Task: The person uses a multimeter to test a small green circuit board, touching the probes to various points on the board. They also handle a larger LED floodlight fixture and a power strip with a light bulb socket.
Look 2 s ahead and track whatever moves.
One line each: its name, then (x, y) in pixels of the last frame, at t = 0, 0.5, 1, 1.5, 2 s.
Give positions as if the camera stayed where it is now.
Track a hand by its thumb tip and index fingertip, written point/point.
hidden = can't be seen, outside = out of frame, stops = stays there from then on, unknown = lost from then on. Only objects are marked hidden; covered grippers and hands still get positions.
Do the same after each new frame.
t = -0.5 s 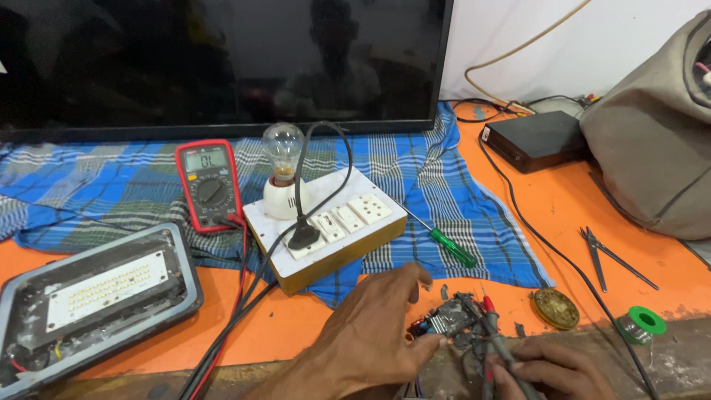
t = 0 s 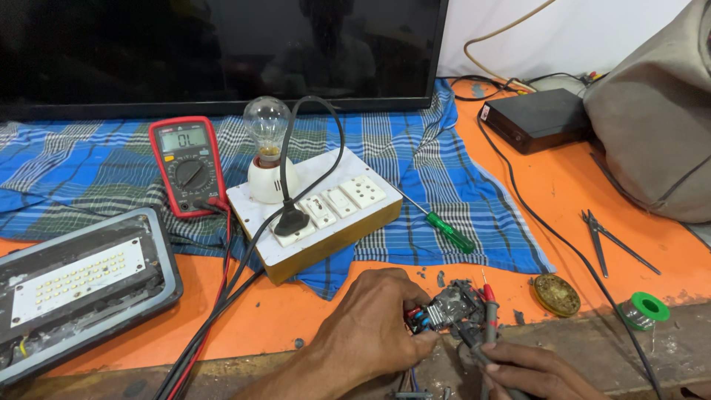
right hand: (495, 376)/(503, 362) (483, 375)/(494, 364) (470, 362)/(482, 365) (470, 367)/(477, 365) (500, 333)/(509, 327)

